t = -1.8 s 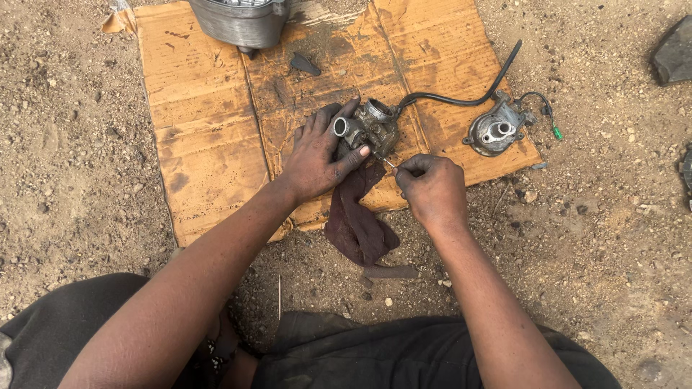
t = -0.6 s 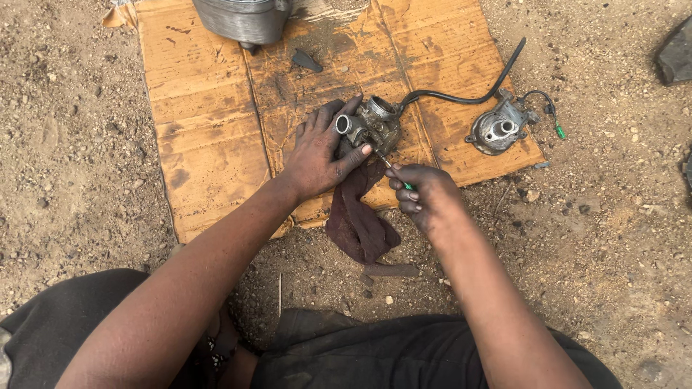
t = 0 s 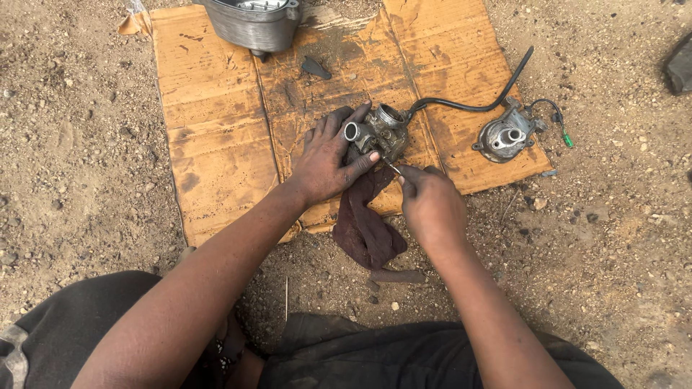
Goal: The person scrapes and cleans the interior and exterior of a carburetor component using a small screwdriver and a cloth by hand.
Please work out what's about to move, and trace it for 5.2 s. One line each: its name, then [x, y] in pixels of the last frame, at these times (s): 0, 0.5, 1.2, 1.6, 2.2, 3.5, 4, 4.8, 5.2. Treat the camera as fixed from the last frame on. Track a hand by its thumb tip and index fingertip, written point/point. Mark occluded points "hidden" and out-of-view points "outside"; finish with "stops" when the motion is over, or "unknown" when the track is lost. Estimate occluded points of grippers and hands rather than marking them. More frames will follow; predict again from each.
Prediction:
right hand: [407, 180]/[403, 166] [400, 171]/[384, 172] [402, 178]/[404, 171] [404, 174]/[390, 176] [406, 174]/[406, 170] [398, 176]/[408, 174] [403, 176]/[396, 188] [412, 178]/[424, 181] [404, 177]/[416, 179]

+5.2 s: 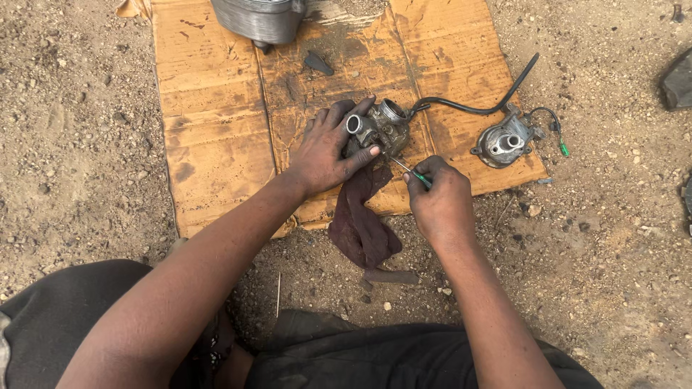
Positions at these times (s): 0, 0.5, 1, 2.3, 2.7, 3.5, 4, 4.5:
right hand: [406, 174]/[417, 177] [406, 175]/[415, 179] [400, 176]/[403, 188] [402, 175]/[412, 174] [402, 176]/[414, 179] [406, 178]/[416, 174] [405, 175]/[411, 177] [405, 177]/[411, 180]

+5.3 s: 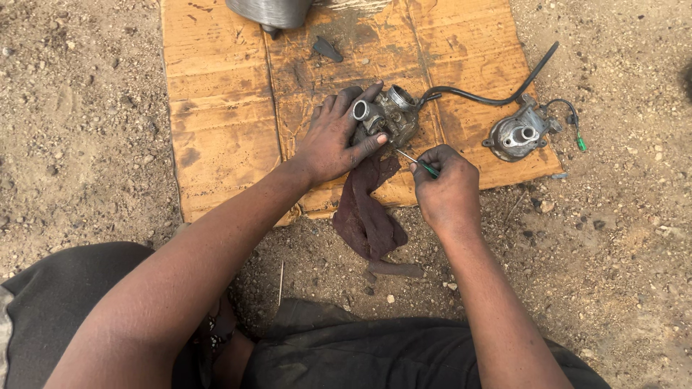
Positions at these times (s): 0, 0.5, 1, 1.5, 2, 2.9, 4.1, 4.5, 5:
metal carburetor with black hose: [391, 113] [391, 113] [390, 111] [385, 109] [385, 114] [367, 92] [371, 98] [376, 110] [374, 107]
small green-handled screwdriver: [421, 163] [409, 165] [410, 166] [406, 157] [405, 162] [464, 126] [432, 139] [415, 133] [404, 130]
left hand: [387, 141]/[376, 84] [387, 142]/[377, 83] [384, 140]/[374, 82] [382, 138]/[371, 77] [384, 141]/[375, 80] [357, 89]/[354, 102] [352, 79]/[358, 117] [359, 85]/[361, 121] [357, 84]/[361, 118]
right hand: [415, 165]/[420, 167] [409, 165]/[414, 169] [414, 161]/[403, 169] [407, 152]/[411, 160] [402, 158]/[403, 167] [464, 131]/[453, 140] [431, 144]/[430, 142] [416, 136]/[419, 127] [405, 136]/[408, 127]

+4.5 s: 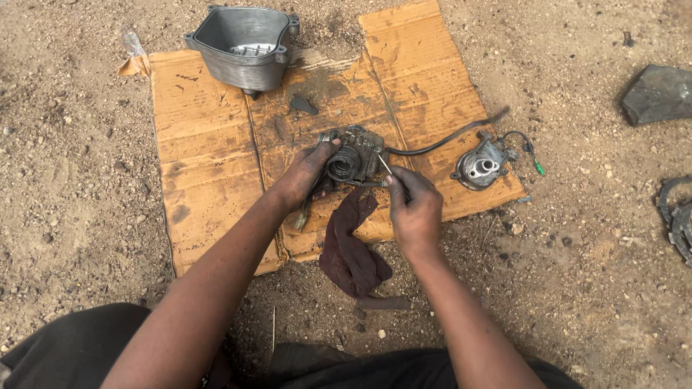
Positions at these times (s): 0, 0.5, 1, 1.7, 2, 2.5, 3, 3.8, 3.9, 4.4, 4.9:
small green-handled screwdriver: [390, 174] [380, 172] [387, 175] [405, 172] [405, 171] [404, 171] [401, 179] [395, 184] [389, 186] [395, 200] [397, 196]
left hand: [335, 137]/[340, 167] [332, 136]/[340, 165] [333, 146]/[342, 168] [346, 175]/[329, 156] [346, 177]/[332, 158] [348, 177]/[333, 157] [347, 182]/[337, 160] [350, 190]/[333, 152] [346, 190]/[330, 154] [347, 191]/[332, 150] [343, 197]/[330, 154]
right hand: [391, 177]/[394, 168] [382, 177]/[384, 168] [386, 178]/[388, 179] [398, 175]/[402, 170] [398, 171]/[402, 168] [397, 168]/[401, 169] [392, 181]/[393, 177] [395, 189]/[397, 180] [395, 195]/[395, 185] [407, 208]/[394, 191] [424, 210]/[400, 190]

